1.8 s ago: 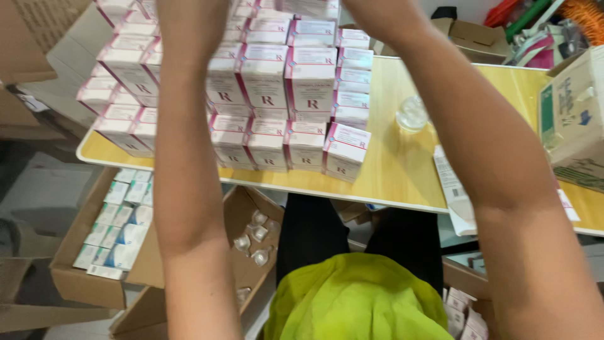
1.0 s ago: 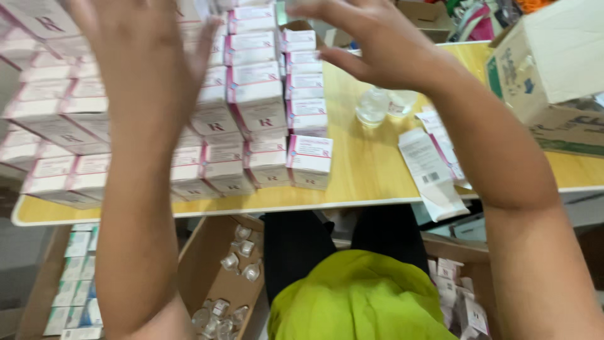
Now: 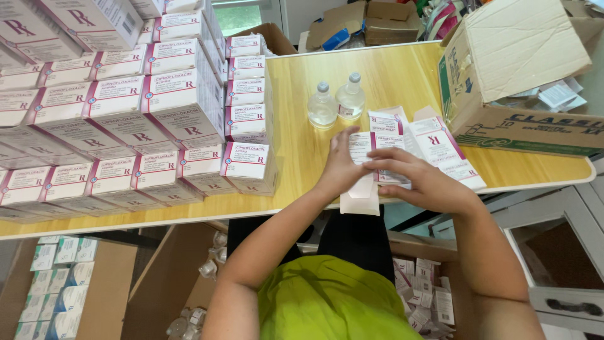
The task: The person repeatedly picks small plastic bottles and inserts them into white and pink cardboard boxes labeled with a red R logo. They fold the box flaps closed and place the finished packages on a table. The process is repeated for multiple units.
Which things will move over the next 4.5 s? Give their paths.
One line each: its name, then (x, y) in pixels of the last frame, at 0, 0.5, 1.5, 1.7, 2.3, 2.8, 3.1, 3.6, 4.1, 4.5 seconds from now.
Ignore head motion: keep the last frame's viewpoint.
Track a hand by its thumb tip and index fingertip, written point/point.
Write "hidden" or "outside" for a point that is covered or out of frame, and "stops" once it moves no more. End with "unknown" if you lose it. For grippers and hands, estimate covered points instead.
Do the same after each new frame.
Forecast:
white and pink Rx carton: (364, 168) (366, 160) (377, 157) (379, 159) (376, 158) (383, 160) (389, 164) (426, 98) (427, 106) (427, 106)
left hand: (377, 164)/(355, 122) (352, 151)/(353, 129) (365, 180)/(382, 177) (363, 180)/(377, 175) (367, 180)/(373, 179) (377, 196)/(395, 204) (381, 204)/(400, 218) (366, 174)/(368, 159) (353, 136)/(338, 99) (332, 128)/(300, 85)
right hand: (384, 188)/(372, 160) (373, 192)/(375, 155) (409, 189)/(423, 172) (411, 178)/(417, 170) (413, 178)/(415, 174) (431, 181)/(434, 139) (413, 189)/(423, 149) (409, 133)/(434, 93) (551, 82)/(563, 87) (520, 109)/(531, 113)

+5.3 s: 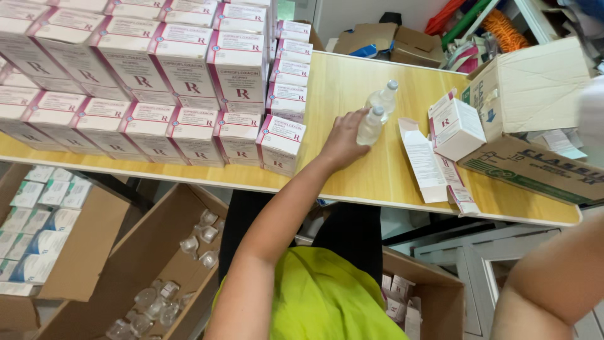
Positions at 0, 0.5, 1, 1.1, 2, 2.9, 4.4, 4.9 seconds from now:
white and pink Rx carton: (456, 128) (456, 128) (456, 128) (456, 128) (456, 128) (459, 139) (483, 181) (494, 201)
small clear bottle: (371, 127) (373, 152) (374, 155) (375, 153) (377, 163) (481, 202) (554, 222) (536, 238)
folded paper leaflet: (592, 109) (386, 119) (386, 169) (385, 173) (382, 177) (442, 197) (475, 204) (460, 219)
left hand: (368, 150)/(367, 108) (381, 176)/(363, 134) (373, 184)/(372, 124) (368, 182)/(375, 131) (374, 172)/(352, 135) (472, 111)/(448, 91) (442, 219)/(456, 188) (448, 236)/(471, 199)
right hand: (557, 118)/(560, 132) (403, 125)/(414, 131) (385, 179)/(391, 175) (381, 182)/(388, 180) (362, 190)/(392, 160) (437, 215)/(482, 197) (466, 224)/(514, 208) (452, 239)/(501, 218)

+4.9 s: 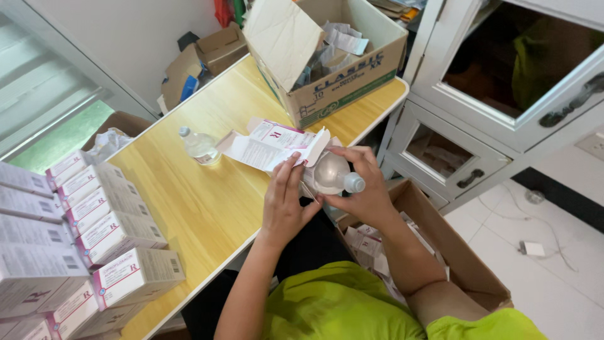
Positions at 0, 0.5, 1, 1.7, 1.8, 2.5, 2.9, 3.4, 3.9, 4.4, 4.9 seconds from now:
white and pink Rx carton: (302, 161) (301, 158) (295, 161) (287, 168) (286, 171) (284, 173) (296, 175) (276, 185) (266, 188) (264, 190) (250, 201)
small clear bottle: (335, 176) (326, 180) (319, 179) (316, 185) (316, 189) hidden hidden (293, 197) (269, 194) (271, 200) hidden
left hand: (321, 195)/(300, 161) (304, 192)/(291, 164) (311, 192)/(288, 169) (305, 196)/(288, 178) (304, 198)/(289, 181) (268, 187)/(249, 152) (303, 200)/(271, 158) (257, 187)/(255, 164) (234, 184)/(250, 169) (236, 188)/(246, 178) (224, 200)/(233, 183)
right hand: (324, 196)/(332, 151) (308, 198)/(326, 157) (304, 207)/(319, 154) (303, 199)/(301, 154) (301, 199)/(301, 158) (291, 200)/(289, 163) (304, 180)/(296, 158) (299, 204)/(292, 179) (297, 201)/(297, 175) (285, 215)/(282, 195) (267, 227)/(248, 211)

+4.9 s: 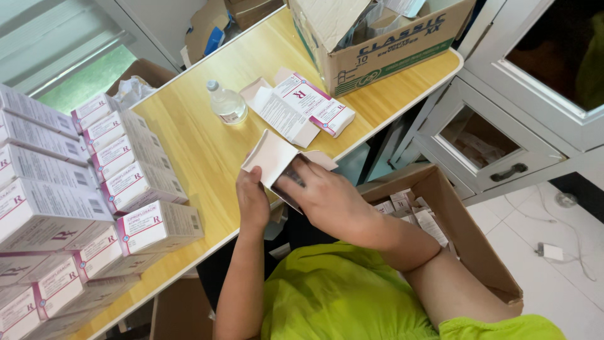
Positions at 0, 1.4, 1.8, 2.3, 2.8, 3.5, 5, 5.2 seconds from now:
white and pink Rx carton: (283, 170) (260, 160) (255, 163) (255, 168) (253, 168) (256, 162) outside outside
left hand: (254, 166)/(263, 150) (232, 184)/(222, 162) (270, 182)/(257, 161) (270, 183)/(238, 170) (273, 181)/(240, 177) (282, 179)/(262, 171) outside outside
right hand: (296, 198)/(279, 179) (288, 170)/(274, 157) (252, 119)/(241, 105) (275, 167)/(268, 162) (281, 164)/(274, 155) (284, 179)/(270, 161) outside outside

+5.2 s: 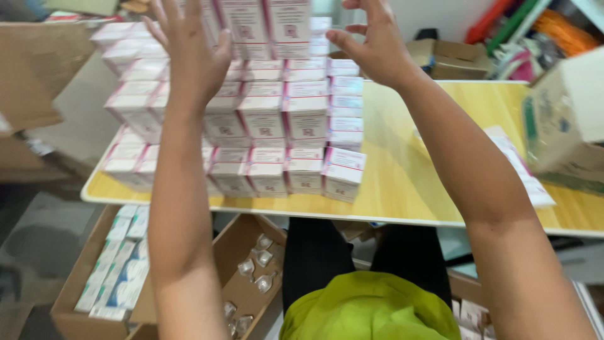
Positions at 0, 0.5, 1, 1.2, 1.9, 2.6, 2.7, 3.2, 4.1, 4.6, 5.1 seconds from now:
white and pink Rx carton: (517, 168) (497, 165) (501, 166) (490, 166) (466, 178) (468, 199) (467, 202) (534, 162) (488, 149) stops
left hand: (231, 35)/outside (450, 149)/(469, 123) (494, 199)/(478, 138) (470, 198)/(431, 141) (467, 200)/(437, 139) (459, 220)/(456, 172) (457, 217)/(459, 177) (424, 165)/(433, 158) (516, 279)/(530, 260) (576, 309)/(597, 291) (452, 143)/(449, 118)
right hand: (330, 35)/outside (478, 164)/(484, 139) (504, 207)/(512, 182) (502, 204)/(502, 183) (491, 187)/(489, 160) (493, 203)/(491, 189) (484, 232)/(486, 192) (499, 189)/(546, 157) (574, 282)/(586, 271) unknown

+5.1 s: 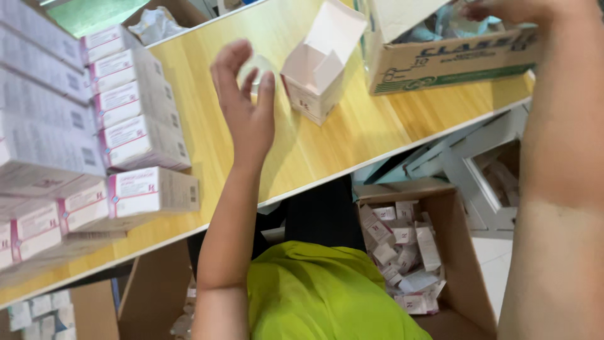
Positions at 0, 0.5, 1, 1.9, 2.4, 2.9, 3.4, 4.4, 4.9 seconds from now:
white and pink Rx carton: (316, 76) (316, 76) (316, 76) (316, 76) (316, 76) (316, 76) (316, 76) (315, 33) (308, 69)
small clear bottle: (253, 76) (262, 67) (257, 93) (270, 167) (270, 145) (284, 130) (292, 127) (326, 68) (346, 72)
folded paper leaflet: hidden (448, 21) (521, 3) (307, 142) (271, 161) (270, 132) (283, 142) (300, 79) (311, 78)
left hand: (273, 85)/(251, 57) (280, 81)/(246, 55) (277, 111)/(242, 79) (276, 188)/(258, 146) (280, 165)/(247, 126) (301, 191)/(264, 139) (281, 161)/(250, 117) (302, 82)/(284, 52) (323, 113)/(297, 54)
right hand: (476, 23)/(473, 15) (471, 35)/(468, 33) (526, 11)/(508, 13) (300, 120)/(298, 115) (286, 154)/(283, 129) (292, 153)/(301, 113) (289, 148)/(301, 111) (318, 100)/(333, 54) (328, 102)/(351, 51)

